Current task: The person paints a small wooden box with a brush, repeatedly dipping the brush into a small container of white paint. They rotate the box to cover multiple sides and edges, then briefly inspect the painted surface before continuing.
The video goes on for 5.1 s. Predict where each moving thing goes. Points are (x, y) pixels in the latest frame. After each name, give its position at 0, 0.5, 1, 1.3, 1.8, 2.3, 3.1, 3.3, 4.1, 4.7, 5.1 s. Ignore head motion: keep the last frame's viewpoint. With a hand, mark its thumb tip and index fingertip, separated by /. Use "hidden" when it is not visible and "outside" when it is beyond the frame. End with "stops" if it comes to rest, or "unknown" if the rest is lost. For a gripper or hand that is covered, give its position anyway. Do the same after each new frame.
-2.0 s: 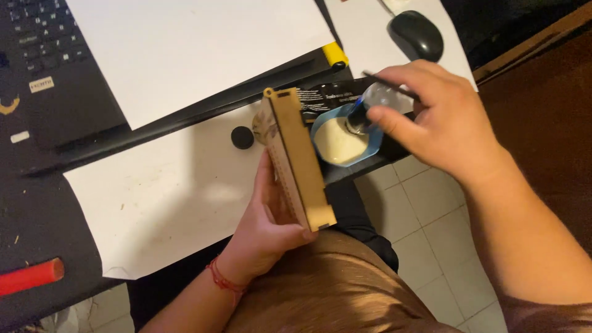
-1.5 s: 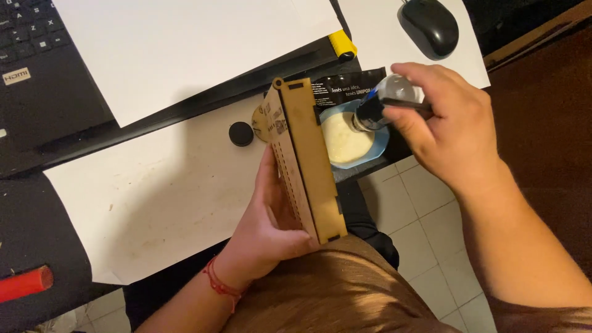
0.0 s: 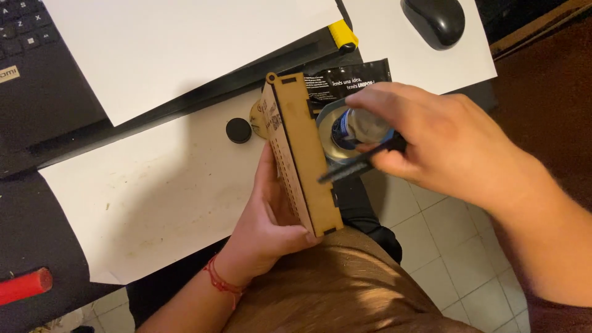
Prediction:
small engraved wooden box: (302, 155) (300, 155) (300, 155) (302, 158) (302, 157) (301, 162) (300, 157) (299, 163) (304, 165) (306, 172) (309, 174)
black-handled paintbrush: (381, 154) (398, 148) (399, 140) (475, 101) (424, 112) (540, 69) (486, 112) (566, 83) (400, 132) (541, 124) (495, 142)
clear plastic bottle with black and blue label: (361, 127) (372, 112) (362, 114) (405, 95) (373, 109) (470, 105) (408, 101) (450, 80) (353, 114) stops
left hand: (319, 229)/(287, 129) (318, 231)/(287, 127) (316, 229)/(287, 129) (317, 232)/(288, 131) (317, 231)/(288, 130) (321, 241)/(283, 135) (320, 235)/(285, 129) (319, 238)/(286, 131) (322, 233)/(293, 131) stops
right hand: (378, 146)/(358, 96) (379, 127)/(386, 79) (371, 130)/(374, 85) (427, 98)/(435, 49) (388, 117)/(391, 71) (524, 67)/(449, 64) (421, 120)/(448, 61) (478, 90)/(499, 37) (353, 139)/(363, 83) (583, 125)/(505, 112) (420, 139)/(415, 137)

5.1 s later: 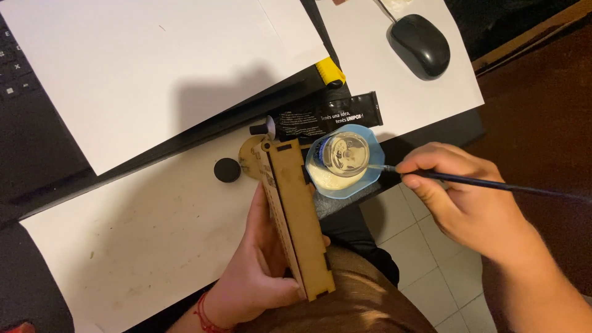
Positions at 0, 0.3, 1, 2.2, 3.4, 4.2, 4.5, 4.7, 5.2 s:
small engraved wooden box: (296, 219) (301, 220) (299, 218) outside outside outside outside outside outside
black-handled paintbrush: (481, 183) (467, 168) (452, 142) outside outside outside outside outside outside
left hand: (312, 284)/(276, 170) (313, 283)/(274, 171) (312, 281)/(273, 170) outside/(212, 306) outside/(208, 296) outside/(212, 298) outside/(213, 301) outside/(210, 289) outside/(208, 292)
right hand: (408, 178)/(402, 174) (403, 172)/(398, 163) (424, 145)/(412, 155) outside outside outside outside outside outside

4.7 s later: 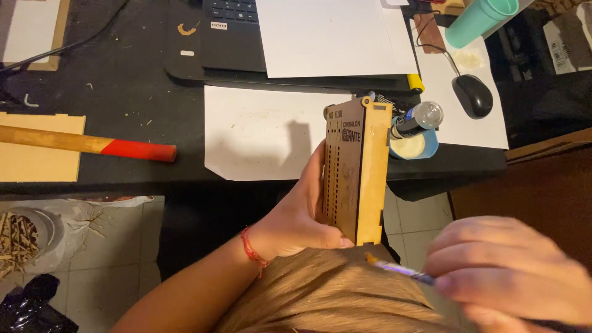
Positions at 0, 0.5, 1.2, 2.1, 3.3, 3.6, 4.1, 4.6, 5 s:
small engraved wooden box: (358, 172) (359, 172) (369, 194) (371, 201) (380, 217) (380, 218) (381, 223) (384, 223) (378, 226)
black-handled paintbrush: (504, 305) (516, 289) (558, 264) (584, 262) outside outside outside outside outside
left hand: (349, 238)/(351, 134) (351, 238)/(350, 134) (353, 258)/(368, 145) (356, 265)/(373, 151) (369, 286)/(386, 163) (364, 283)/(383, 163) (360, 285)/(381, 163) (358, 285)/(385, 162) (351, 284)/(384, 172)
right hand: (470, 309)/(443, 287) (491, 293)/(456, 269) (517, 264)/(476, 242) (539, 257)/(494, 230) outside/(546, 207) outside/(555, 224) (564, 264)/(516, 241) outside/(548, 198) outside/(567, 211)

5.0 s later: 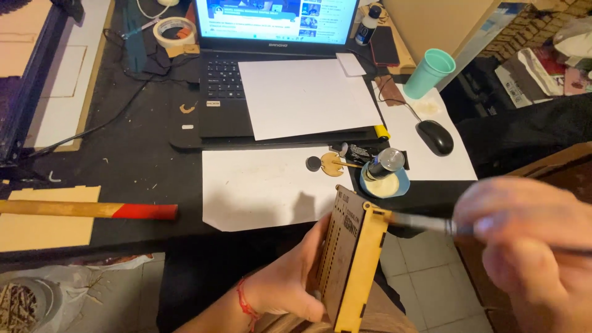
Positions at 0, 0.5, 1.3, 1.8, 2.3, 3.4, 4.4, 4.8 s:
small engraved wooden box: (351, 260) (355, 258) (348, 247) (344, 238) (345, 235) (354, 259) (358, 265) (356, 264)
black-handled paintbrush: (532, 242) (498, 281) (466, 315) outside (457, 331) (522, 221) (529, 188) (518, 217)
left hand: (330, 315)/(353, 212) (334, 315)/(354, 211) (333, 305)/(352, 206) (330, 299)/(343, 200) (331, 295)/(341, 198) (335, 317)/(351, 210) (340, 322)/(356, 215) (338, 320)/(356, 214)
right hand: (507, 237)/(474, 231) (458, 272)/(433, 260) (450, 320)/(427, 302) outside/(414, 321) outside/(425, 330) (485, 219)/(459, 211) (487, 183)/(462, 186) (480, 205)/(455, 206)

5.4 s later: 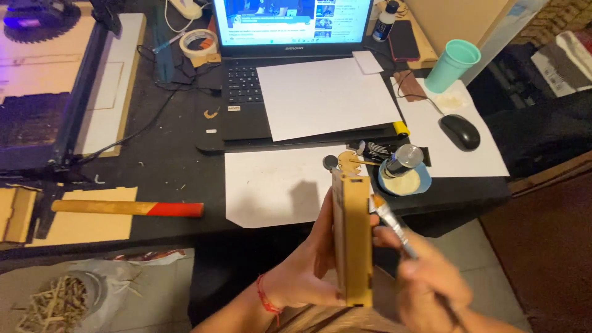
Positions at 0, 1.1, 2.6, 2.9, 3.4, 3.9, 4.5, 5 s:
small engraved wooden box: (353, 238) (323, 198) (318, 201) (323, 204) (322, 208) (323, 217) stops
black-handled paintbrush: (427, 280) (485, 316) hidden (438, 253) (439, 255) (469, 188) (468, 202) (469, 196)
left hand: (352, 298)/(338, 186) (344, 237)/(283, 178) (342, 244)/(285, 180) (341, 249)/(287, 180) (345, 256)/(288, 183) (341, 254)/(292, 191) (345, 261)/(292, 192) (345, 261)/(293, 195)
right hand: (417, 270)/(410, 268) (466, 316)/(441, 286) (427, 274)/(446, 281) (381, 241)/(364, 236) (381, 249)/(361, 240) (410, 184)/(387, 188) (413, 195)/(382, 194) (411, 187)/(386, 188)

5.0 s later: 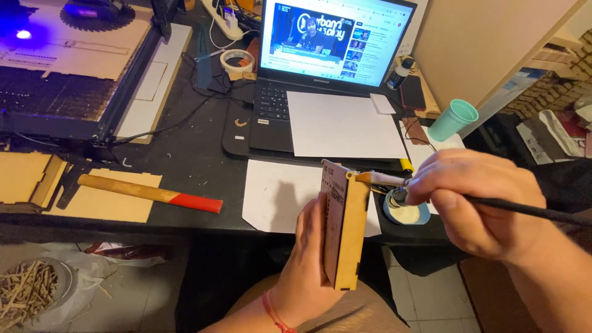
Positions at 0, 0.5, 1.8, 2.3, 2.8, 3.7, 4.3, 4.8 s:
small engraved wooden box: (345, 225) (342, 227) (389, 255) (348, 244) (346, 230) (357, 232) (353, 229) (348, 232)
black-handled paintbrush: (486, 202) (510, 272) (439, 281) (499, 331) (473, 279) (470, 296) (440, 299) (438, 315)
left hand: (356, 266)/(320, 198) (339, 280)/(349, 232) (361, 295)/(348, 229) (337, 250)/(332, 243) (322, 238)/(335, 236) (334, 236)/(336, 232) (335, 234)/(334, 232) (312, 241)/(332, 235)
right hand: (442, 190)/(415, 193) (498, 274)/(461, 246) (405, 274)/(415, 246) (467, 301)/(454, 297) (429, 260)/(409, 255) (426, 275)/(405, 269) (404, 280)/(396, 274) (408, 284)/(404, 272)

